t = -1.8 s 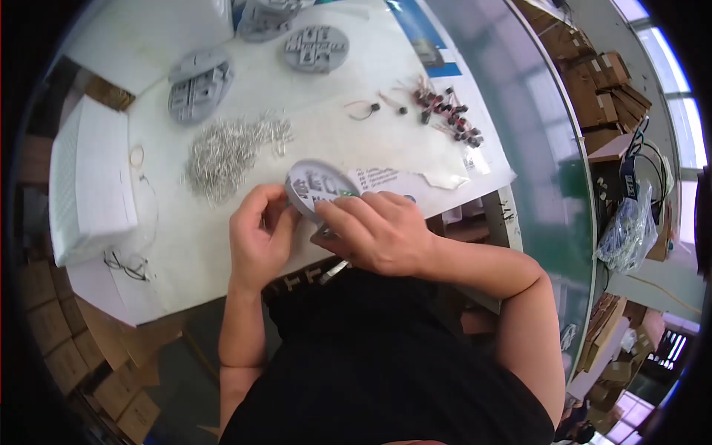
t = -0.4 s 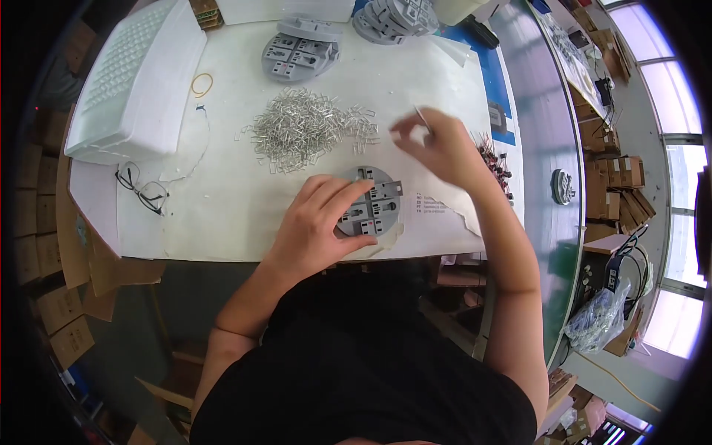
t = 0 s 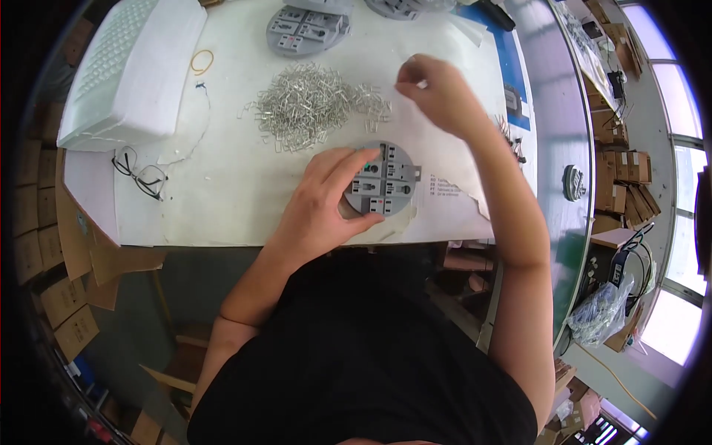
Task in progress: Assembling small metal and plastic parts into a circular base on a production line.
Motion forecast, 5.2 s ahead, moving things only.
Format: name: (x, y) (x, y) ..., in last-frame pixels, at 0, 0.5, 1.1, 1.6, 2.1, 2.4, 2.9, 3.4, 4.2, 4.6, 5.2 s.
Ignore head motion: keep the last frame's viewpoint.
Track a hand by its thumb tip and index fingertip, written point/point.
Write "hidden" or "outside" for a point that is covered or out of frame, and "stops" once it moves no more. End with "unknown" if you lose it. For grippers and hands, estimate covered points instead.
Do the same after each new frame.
round gray plastic base: (380, 179) (380, 180) (378, 179) (378, 178) (379, 185) (382, 183) (405, 205) (405, 205) (384, 175) (384, 181) (386, 182)
slim metal hand tool: (424, 85) (417, 118) (424, 196) (401, 210) (398, 208) (458, 156) (489, 177) (503, 194) (406, 189) (411, 207) (452, 198)
small green plastic block: (368, 167) (365, 169) (366, 165) (366, 154) (389, 151) (386, 153) (391, 152) stops
small black component with wires: (463, 128) (463, 128) (463, 128) (463, 128) (463, 128) (463, 128) (440, 170) (434, 186) (398, 193) stops
left hand: (372, 217)/(375, 156) (375, 217)/(373, 153) (372, 217)/(375, 151) (370, 175)/(375, 135) (387, 160)/(389, 144) (383, 164)/(387, 145) (424, 181)/(448, 151) (417, 196)/(416, 187) (377, 198)/(380, 176) (388, 212)/(392, 147) (387, 218)/(388, 143)
right hand: (398, 90)/(401, 83) (393, 150)/(402, 140) (410, 188)/(397, 154) (396, 192)/(401, 160) (393, 189)/(399, 159) (449, 152)/(449, 132) (438, 179)/(444, 168) (433, 198)/(438, 181) (410, 194)/(411, 189) (416, 202)/(410, 196) (475, 172)/(446, 201)

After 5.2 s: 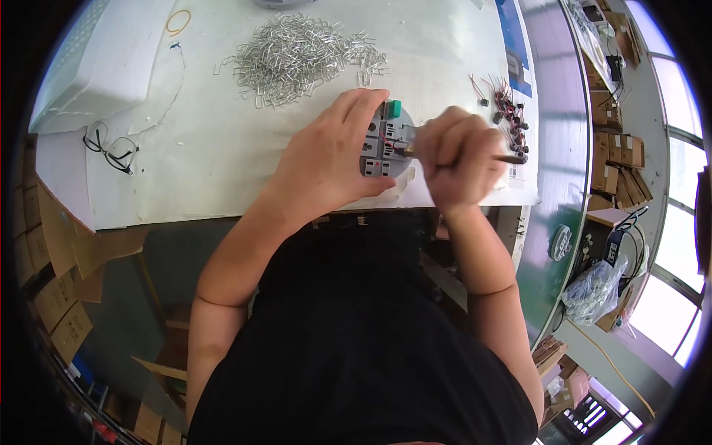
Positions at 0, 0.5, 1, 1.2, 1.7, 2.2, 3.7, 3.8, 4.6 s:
round gray plastic base: (383, 140) (394, 132) (404, 133) (403, 133) (403, 133) (403, 134) (412, 134) (410, 127) (580, 168)
slim metal hand tool: (462, 156) (548, 166) (402, 147) (395, 147) (393, 146) (391, 143) (420, 151) (430, 165) (461, 89)
left hand: (383, 180)/(385, 97) (398, 174)/(427, 96) (384, 183)/(381, 94) (384, 186)/(379, 92) (379, 184)/(386, 90) (377, 185)/(385, 89) (349, 151)/(351, 136) (349, 149)/(351, 134) (326, 148)/(330, 140)
right hand: (490, 127)/(453, 160) (604, 147)/(540, 133) (415, 149)/(433, 153) (405, 150)/(428, 154) (401, 149)/(423, 156) (402, 147)/(421, 154) (408, 169)/(426, 148) (406, 174)/(422, 148) (544, 38)/(571, 48)

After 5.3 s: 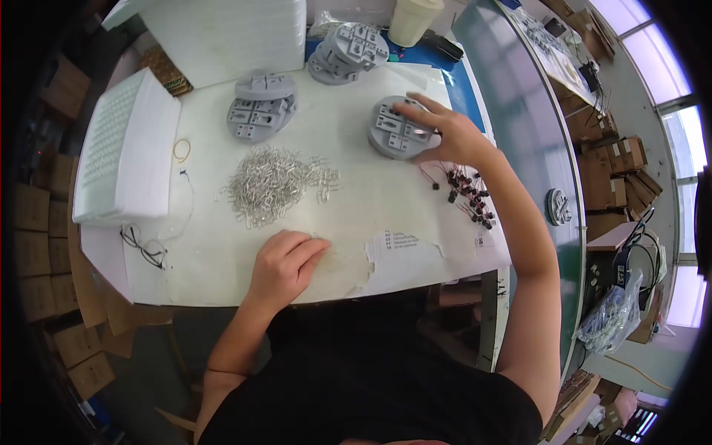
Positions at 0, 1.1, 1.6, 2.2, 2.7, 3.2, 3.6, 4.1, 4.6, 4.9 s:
round gray plastic base: (402, 122) (332, 254) (337, 244) (336, 245) (335, 246) (336, 246) (342, 248) (347, 248) (341, 258) (341, 258)
round gray plastic base: (399, 133) (393, 120) stops
slim metal hand tool: (425, 131) (350, 170) (386, 165) (388, 174) (381, 204) (369, 264) (361, 268) (403, 225) (443, 234) (432, 237)
small green plastic block: hidden hidden (320, 219) (320, 222) (320, 224) (330, 222) (339, 221) (344, 223) stops
small black component with wires: (435, 186) (435, 186) (435, 186) (435, 186) (435, 186) (435, 186) (435, 186) (420, 201) (401, 220) (377, 238)
left hand: (322, 252)/(322, 246) (339, 286)/(328, 235) (349, 275)/(333, 223) unknown
right hand: (425, 153)/(412, 96) (346, 188)/(350, 180) (372, 182)/(375, 175) (367, 199)/(377, 202) (368, 222)/(368, 211) (364, 248)/(353, 225) (355, 248)/(349, 227) (400, 212)/(405, 196) (405, 223)/(406, 211) (377, 244)/(379, 228)

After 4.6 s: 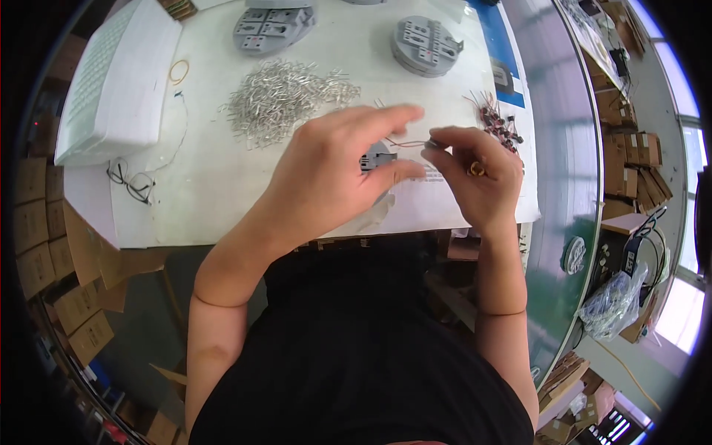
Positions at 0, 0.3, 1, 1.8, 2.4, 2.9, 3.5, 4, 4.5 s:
round gray plastic base: (375, 165) (375, 165) (357, 168) (362, 177) (370, 177) stops
slim metal hand tool: (477, 168) (468, 167) (394, 183) (396, 216) (386, 177) (372, 181) stops
small black component with wires: (432, 145) (406, 158) (378, 179) (378, 181) hidden hidden hidden hidden hidden
left hand: (409, 159)/(409, 115) (389, 159)/(389, 150) (360, 178)/(350, 179) (359, 199)/(386, 130) (371, 221)/(356, 142) (372, 221)/(351, 134) stops
right hand: (434, 150)/(437, 136) (402, 169)/(407, 150) (399, 184)/(394, 171) (394, 207)/(390, 180) (395, 186)/(407, 183) (390, 190)/(392, 189) (390, 193)/(394, 192) (390, 191)/(393, 189) (393, 189)/(391, 185)

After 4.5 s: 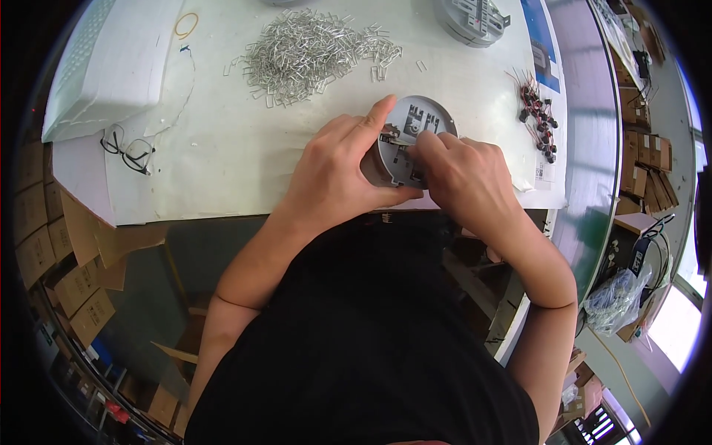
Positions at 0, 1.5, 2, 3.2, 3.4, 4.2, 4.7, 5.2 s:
round gray plastic base: (417, 141) (616, 128) (616, 200) stops
round gray plastic base: (475, 14) (475, 14) (473, 12) (395, 137) (395, 134) (393, 137) (389, 137) (395, 145)
slim metal hand tool: (407, 145) hidden (515, 9) (435, 49) (478, 68) (438, 68) (452, 180) (405, 180)
small green plastic block: hidden (344, 136) (365, 155) hidden hidden (380, 124) (370, 124) (396, 110)
left hand: (404, 189)/(396, 94) (349, 140)/(356, 126) (372, 161)/(375, 143) (387, 181)/(388, 111) (388, 179)/(388, 109) (386, 179)/(387, 114) (385, 165)/(385, 106) (393, 120)/(402, 101)
right hand: (430, 160)/(428, 156) (620, 133)/(619, 133) (500, 21)/(511, 32) (427, 73)/(437, 65) (434, 83)/(444, 82) (417, 102)/(429, 90) (427, 143)/(422, 121) (406, 157)/(407, 132)

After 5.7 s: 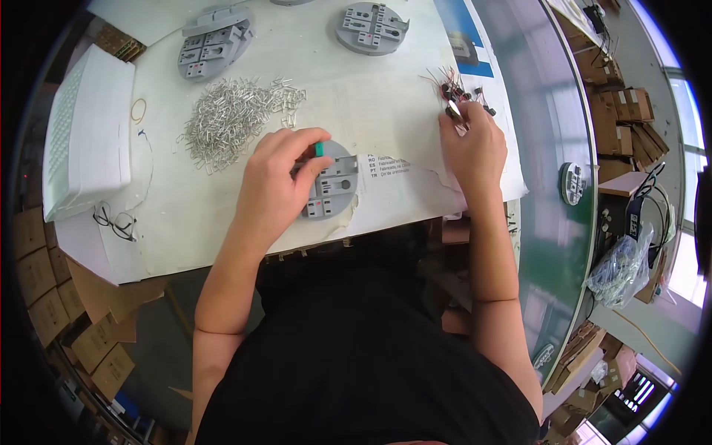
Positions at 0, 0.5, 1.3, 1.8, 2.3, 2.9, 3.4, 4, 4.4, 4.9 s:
round gray plastic base: (326, 180) (327, 181) (322, 170) (320, 179) (301, 186) (328, 170) stops
slim metal hand tool: (457, 116) (447, 155) (366, 191) hidden hidden (336, 176) (334, 174) hidden hidden hidden
small green plastic block: (319, 149) (323, 146) (329, 140) (331, 140) (271, 185) hidden hidden hidden hidden hidden
small black component with wires: (459, 125) (390, 143) (347, 178) (342, 180) hidden hidden hidden hidden hidden hidden
left hand: (324, 163)/(319, 139) (359, 166)/(357, 125) (328, 180)/(318, 177) (334, 198)/(320, 135) (334, 216)/(301, 162) (336, 218)/(301, 139) (338, 218)/(303, 143) (339, 217)/(305, 142) (339, 219)/(305, 141) (335, 210)/(304, 136)
right hand: (450, 117)/(459, 110) (396, 134)/(392, 125) (372, 182)/(358, 172) (365, 199)/(359, 185) (399, 152)/(395, 148) (347, 183)/(359, 178) (355, 182)/(358, 180) (362, 180)/(350, 176) (360, 177)/(350, 172) (381, 169)/(375, 157)

